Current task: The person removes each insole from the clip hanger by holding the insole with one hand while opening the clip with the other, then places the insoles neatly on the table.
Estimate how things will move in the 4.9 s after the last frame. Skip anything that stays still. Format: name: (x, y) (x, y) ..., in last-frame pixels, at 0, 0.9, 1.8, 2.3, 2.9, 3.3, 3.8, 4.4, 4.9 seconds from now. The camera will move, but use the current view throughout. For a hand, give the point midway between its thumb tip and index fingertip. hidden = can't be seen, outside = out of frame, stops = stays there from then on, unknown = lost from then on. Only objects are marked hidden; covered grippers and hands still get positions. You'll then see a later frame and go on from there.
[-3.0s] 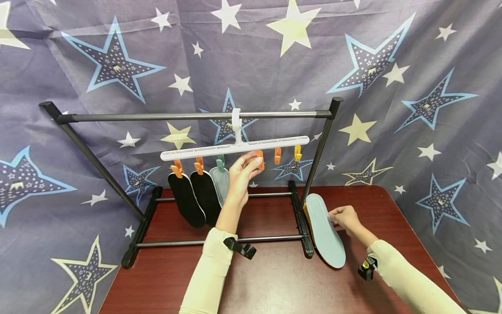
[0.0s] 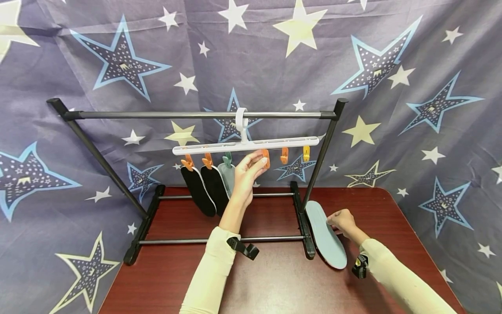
light blue insole: (227, 180) (227, 180) (227, 180) (227, 180) (227, 180) (227, 180) (227, 180) (238, 195) (238, 200)
left hand: (258, 156) (259, 158) (242, 158) (222, 157) (226, 155) (226, 158) stops
right hand: (320, 221) (321, 220) (323, 216) (314, 199) (288, 190) (270, 186) (257, 184) (244, 183) (243, 188)

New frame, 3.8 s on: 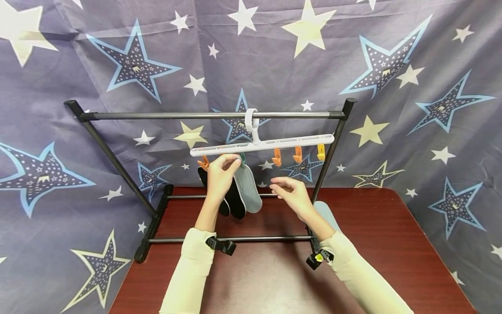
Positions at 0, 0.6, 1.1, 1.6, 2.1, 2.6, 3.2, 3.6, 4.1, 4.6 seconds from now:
light blue insole: (248, 188) (249, 194) (249, 199) (249, 202) stops
right hand: (265, 183) (252, 182) (251, 187) stops

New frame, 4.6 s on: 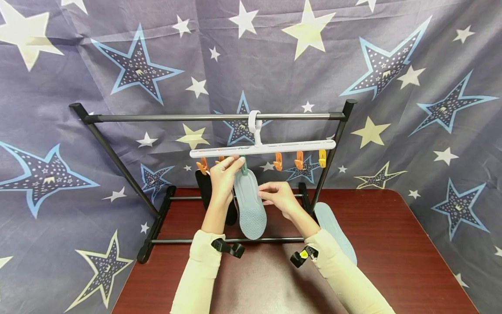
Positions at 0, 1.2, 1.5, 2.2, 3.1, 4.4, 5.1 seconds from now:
light blue insole: (249, 203) (249, 204) (250, 206) (252, 206) (254, 206) (258, 209) (262, 208)
right hand: (251, 191) (250, 191) (250, 191) (252, 191) (254, 191) (259, 194) (263, 193)

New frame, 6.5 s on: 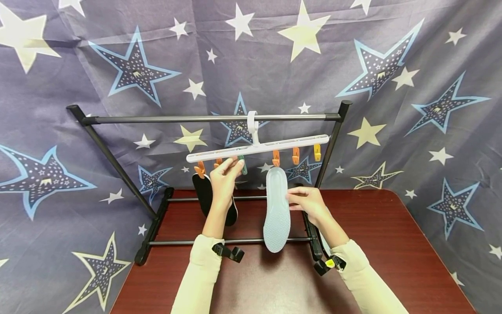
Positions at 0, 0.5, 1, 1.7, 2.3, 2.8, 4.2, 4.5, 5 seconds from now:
light blue insole: (277, 209) (284, 211) (293, 212) (307, 212) (321, 216) (332, 221) (339, 227) stops
right hand: (278, 194) (285, 194) (293, 195) (305, 196) (319, 199) (329, 203) (338, 211) stops

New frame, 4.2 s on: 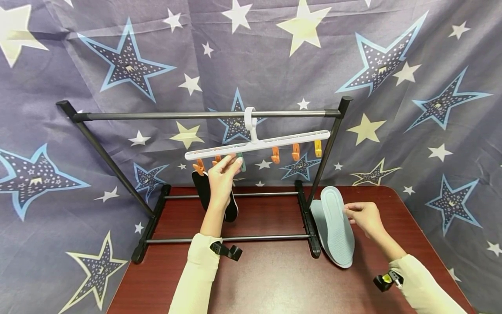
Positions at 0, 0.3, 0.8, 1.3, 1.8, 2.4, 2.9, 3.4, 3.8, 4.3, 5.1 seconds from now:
right hand: (336, 208) (336, 207) (333, 207) (331, 207) (329, 208) (328, 210) (328, 211) (328, 212) (327, 212) stops

